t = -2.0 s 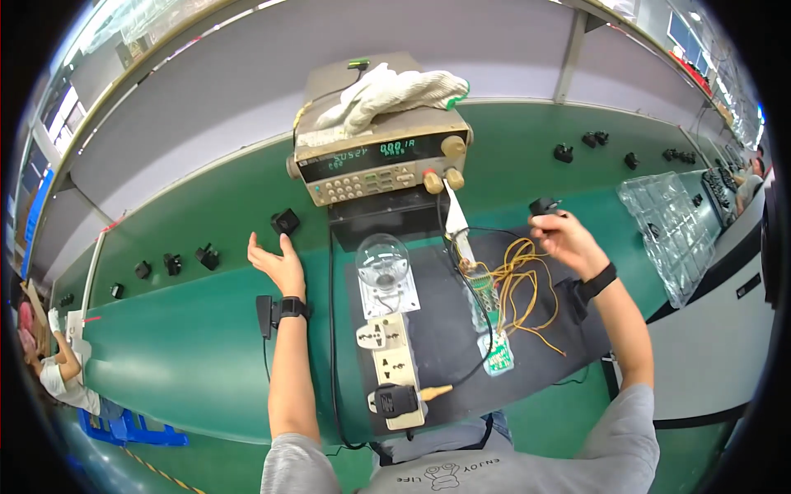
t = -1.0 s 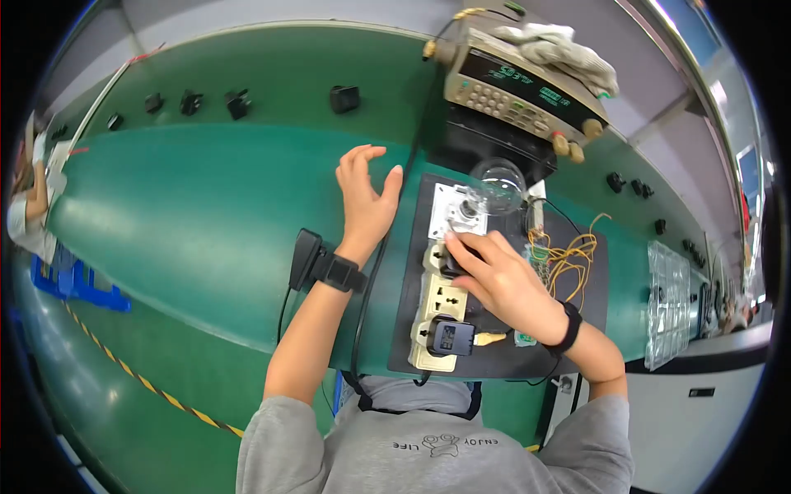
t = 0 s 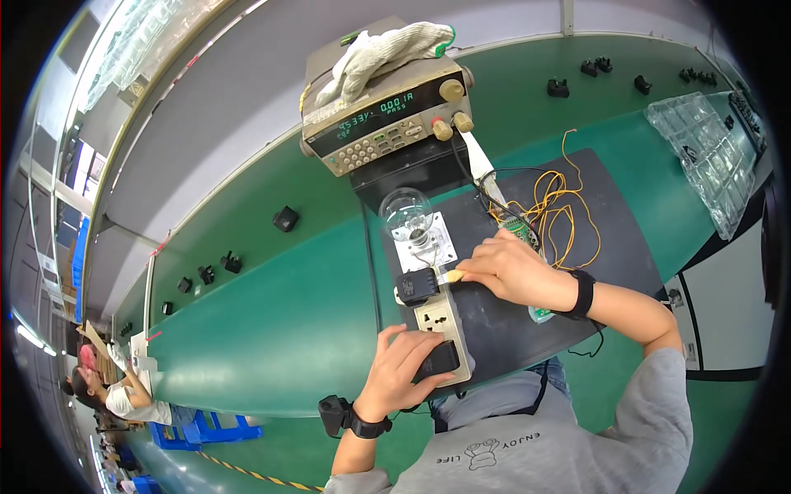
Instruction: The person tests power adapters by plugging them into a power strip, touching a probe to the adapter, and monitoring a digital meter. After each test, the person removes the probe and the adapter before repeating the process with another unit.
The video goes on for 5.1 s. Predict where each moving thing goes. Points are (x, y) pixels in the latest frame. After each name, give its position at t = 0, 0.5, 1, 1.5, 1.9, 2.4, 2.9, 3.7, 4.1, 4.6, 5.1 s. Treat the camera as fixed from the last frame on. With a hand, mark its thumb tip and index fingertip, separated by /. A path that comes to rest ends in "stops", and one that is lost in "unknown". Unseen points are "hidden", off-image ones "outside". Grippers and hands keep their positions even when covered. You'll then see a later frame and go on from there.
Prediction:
black power adapter: (436, 361) (361, 345) (315, 212) (299, 212) (222, 270) stops
black power adapter: (417, 285) (417, 285) (417, 285) (417, 285) (417, 285) (417, 285) (417, 285) (419, 283) (417, 284) (318, 252) (332, 221)
black power adapter: (557, 88) (557, 88) (546, 94) (538, 109) (537, 179) (439, 338) (428, 358) (438, 351) stops
yellow USB test probe with black cable: (452, 275) (451, 275) (451, 275) (451, 275) (451, 275) (451, 275) (451, 275) (481, 335) (485, 340) (471, 345) (475, 340)
left hand: (449, 374)/(442, 337) (384, 375)/(348, 324) (328, 216)/(295, 213) (317, 204)/(279, 216) (295, 232)/(274, 248) (312, 248)/(293, 256) (388, 266)/(368, 239) (443, 298)/(428, 267) (443, 300)/(430, 269) (339, 251)/(320, 240) (341, 224)/(320, 217)
right hand: (468, 277)/(463, 270) (474, 264)/(471, 231) (547, 111)/(548, 75) (541, 122)/(538, 105) (531, 199)/(508, 159) (476, 355)/(434, 300) (464, 366)/(428, 332) (499, 337)/(490, 327) (502, 343)/(495, 331) (487, 351)/(479, 337) (564, 121)/(572, 92)

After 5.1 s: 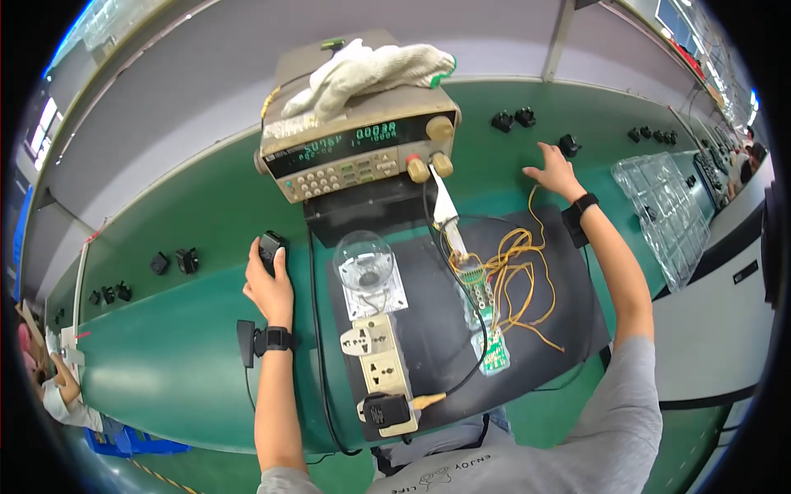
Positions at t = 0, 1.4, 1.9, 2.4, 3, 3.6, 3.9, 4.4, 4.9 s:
black power adapter: (271, 251) (234, 252) (196, 272) stops
black power adapter: (387, 410) (387, 410) (387, 410) (387, 410) (387, 410) (379, 404) (347, 437) (338, 348) (264, 231)
black power adapter: (502, 121) (570, 311) (432, 344) (368, 337) (357, 338) stops
black power adapter: (569, 146) (569, 146) (569, 146) (569, 146) (569, 146) (569, 146) (569, 146) (569, 146) (495, 155)
yellow USB test probe with black cable: (426, 400) (426, 400) (426, 400) (426, 400) (426, 400) (427, 358) (400, 330) (392, 326) (398, 331)
left hand: (278, 252)/(257, 240) (249, 244)/(222, 253) (255, 279)/(233, 281) (257, 279)/(238, 281) (270, 280)/(254, 277) (393, 421)/(381, 385) (371, 454)/(328, 407) (327, 369)/(323, 323) (273, 232)/(249, 226)
right hand: (526, 170)/(540, 142) (579, 295)/(546, 298) (450, 321)/(415, 315) (402, 331)/(360, 311) (384, 356)/(353, 324) (451, 356)/(444, 349) (417, 328)/(411, 320) (411, 328)/(404, 321) (484, 144)/(497, 131)

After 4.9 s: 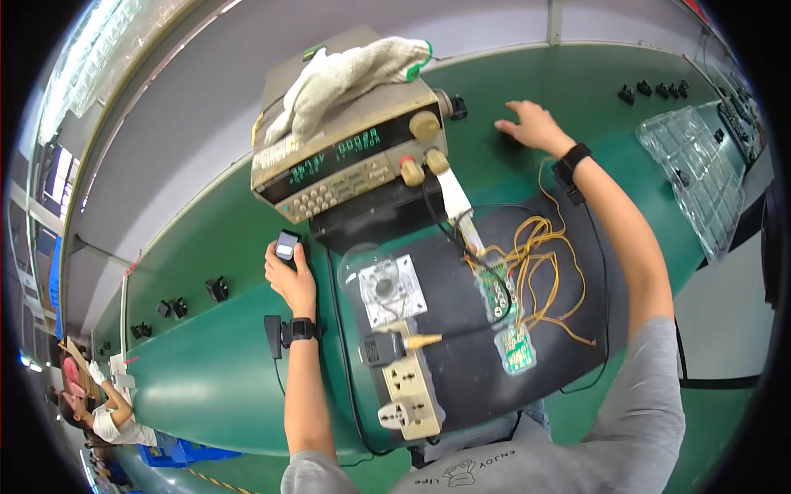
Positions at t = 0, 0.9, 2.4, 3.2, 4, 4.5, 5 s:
black power adapter: (287, 247) (271, 248) (218, 291) stops
black power adapter: (382, 347) (382, 347) (382, 347) (380, 349) (382, 348) (312, 368) (390, 388)
black power adapter: (457, 107) (503, 126) (394, 411) (403, 418) stops
black power adapter: (512, 133) (467, 179) stops
yellow USB test probe with black cable: (421, 341) (421, 341) (421, 341) (424, 332) (417, 336) (431, 390) (444, 409)
left hand: (296, 246)/(273, 244) (284, 240)/(253, 251) (297, 295)/(281, 296) (418, 363)/(380, 314) (411, 356)/(392, 323) (366, 370)/(319, 326) (430, 407)/(410, 361)
right hand: (496, 124)/(509, 107) (495, 135)/(500, 121) (459, 404)/(402, 386) (443, 341)/(436, 320) (435, 338)/(427, 325) (453, 390)/(452, 378) (466, 412)/(474, 399)

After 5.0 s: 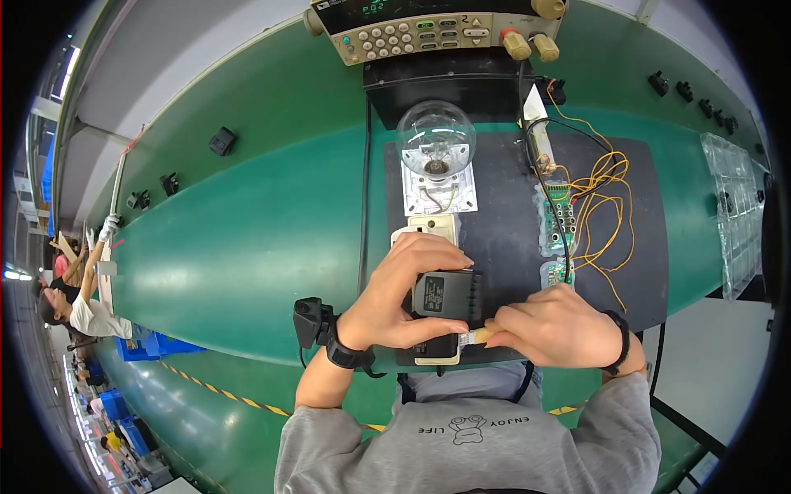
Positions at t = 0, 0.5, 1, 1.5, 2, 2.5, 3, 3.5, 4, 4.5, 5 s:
black power adapter: (446, 295) (456, 279) (440, 286) (308, 150) (288, 100) (233, 123) stops
black power adapter: (439, 347) (439, 347) (439, 347) (439, 347) (439, 347) (439, 347) (439, 347) (428, 344) (432, 334) stops
black power adapter: (555, 91) (555, 91) (555, 91) (552, 92) (669, 84) (518, 175) (435, 230) (427, 244) stops
left hand: (464, 330)/(462, 265) (471, 317)/(470, 256) (470, 316)/(456, 253) (337, 152)/(308, 142) (330, 98)/(299, 95) (311, 141)/(283, 143) (315, 153)/(291, 151) (453, 386)/(451, 320) (448, 346)/(441, 311) stops
right hand: (496, 345)/(510, 331) (499, 341)/(507, 328) (498, 342)/(500, 314) (552, 113)/(543, 80) (661, 76)/(651, 74) (542, 189)/(519, 125) (457, 248)/(414, 219) (491, 343)/(489, 317) (480, 342)/(479, 325) stops

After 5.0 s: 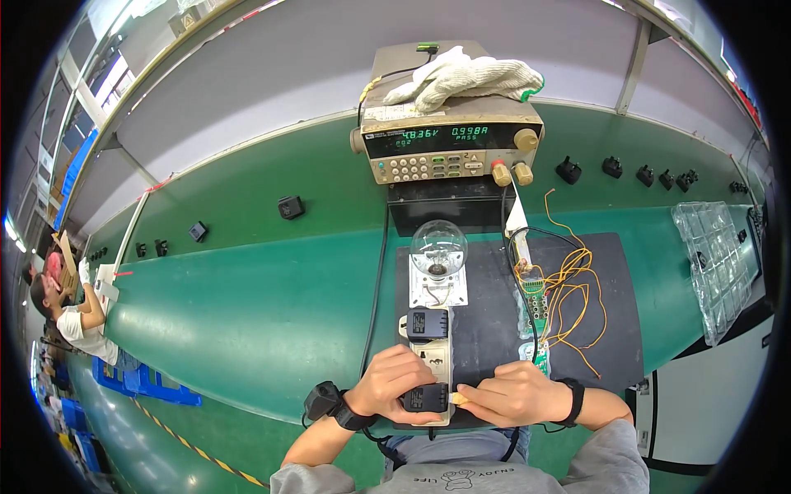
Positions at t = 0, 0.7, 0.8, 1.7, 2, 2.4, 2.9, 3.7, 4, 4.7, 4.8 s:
black power adapter: (426, 396) (430, 399) (430, 402) (374, 374) (338, 255) (311, 215) (274, 218) stops
black power adapter: (428, 325) (428, 325) (428, 325) (428, 325) (428, 325) (428, 325) (428, 325) (428, 325) (428, 332) (449, 344) (454, 344)
black power adapter: (569, 170) (569, 170) (569, 170) (569, 170) (569, 167) (560, 304) (395, 423) (431, 403) stops
yellow USB test probe with black cable: (457, 398) (465, 324) (469, 320) (463, 329) (463, 329) (463, 329) (463, 329) (463, 329) (466, 334) (466, 401) (467, 399)
left hand: (440, 413)/(431, 382) (442, 414)/(438, 385) (442, 416)/(438, 386) (371, 380)/(357, 346) (348, 261)/(328, 240) (344, 215)/(302, 208) (351, 274)/(322, 266) (407, 332)/(398, 309) (432, 351)/(423, 313) (457, 371)/(437, 325) (458, 369)/(441, 323)
right hand: (468, 406)/(461, 389) (480, 332)/(476, 318) (482, 329)/(478, 315) (553, 181)/(564, 166) (550, 184)/(554, 162) (573, 281)/(588, 222) (437, 419)/(414, 396) (468, 400)/(462, 383) (480, 343)/(480, 324) (477, 408)/(475, 389) (476, 410)/(476, 391)

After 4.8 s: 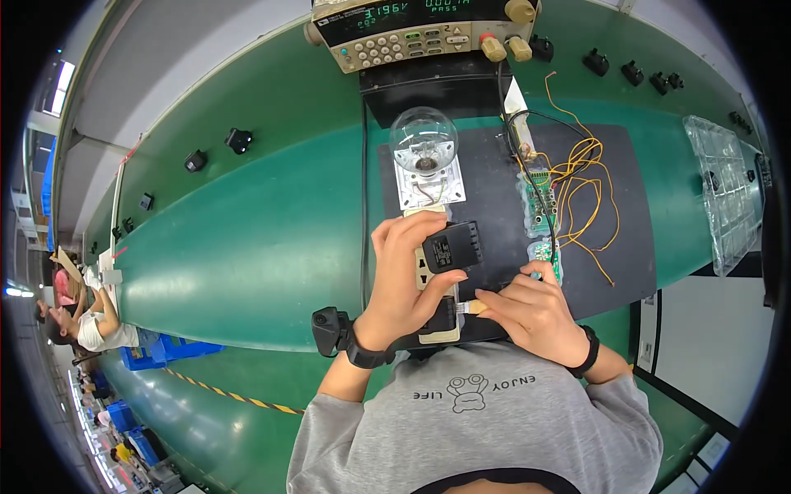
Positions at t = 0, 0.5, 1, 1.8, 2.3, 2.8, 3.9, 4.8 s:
black power adapter: (452, 248) (464, 238) (303, 128) (241, 126) stops
black power adapter: (440, 316) (440, 316) (440, 316) (440, 316) (440, 316) (440, 316) (428, 314) (302, 161)
black power adapter: (541, 48) (541, 48) (531, 47) (467, 187) (414, 232) (419, 228) stops
black power adapter: (596, 62) (596, 62) (596, 62) (596, 62) (596, 62) (596, 62) (596, 62) (518, 58)
yellow USB test probe with black cable: (475, 306) (467, 310) (475, 307) (475, 307) (475, 307) (475, 307) (452, 222) (450, 227)
left hand: (461, 273)/(437, 221) (467, 277)/(451, 224) (310, 130)/(292, 131) (322, 148)/(295, 145) (356, 174)/(343, 165) (426, 299)/(411, 266) (436, 332)/(429, 293) (314, 166)/(290, 153)
right hand: (485, 316)/(484, 296) (476, 319)/(472, 299) (525, 66)/(535, 31) (487, 208)/(465, 152) (434, 252)/(406, 220) (462, 288)/(447, 238) (468, 232)/(460, 214) (509, 75)/(509, 46)

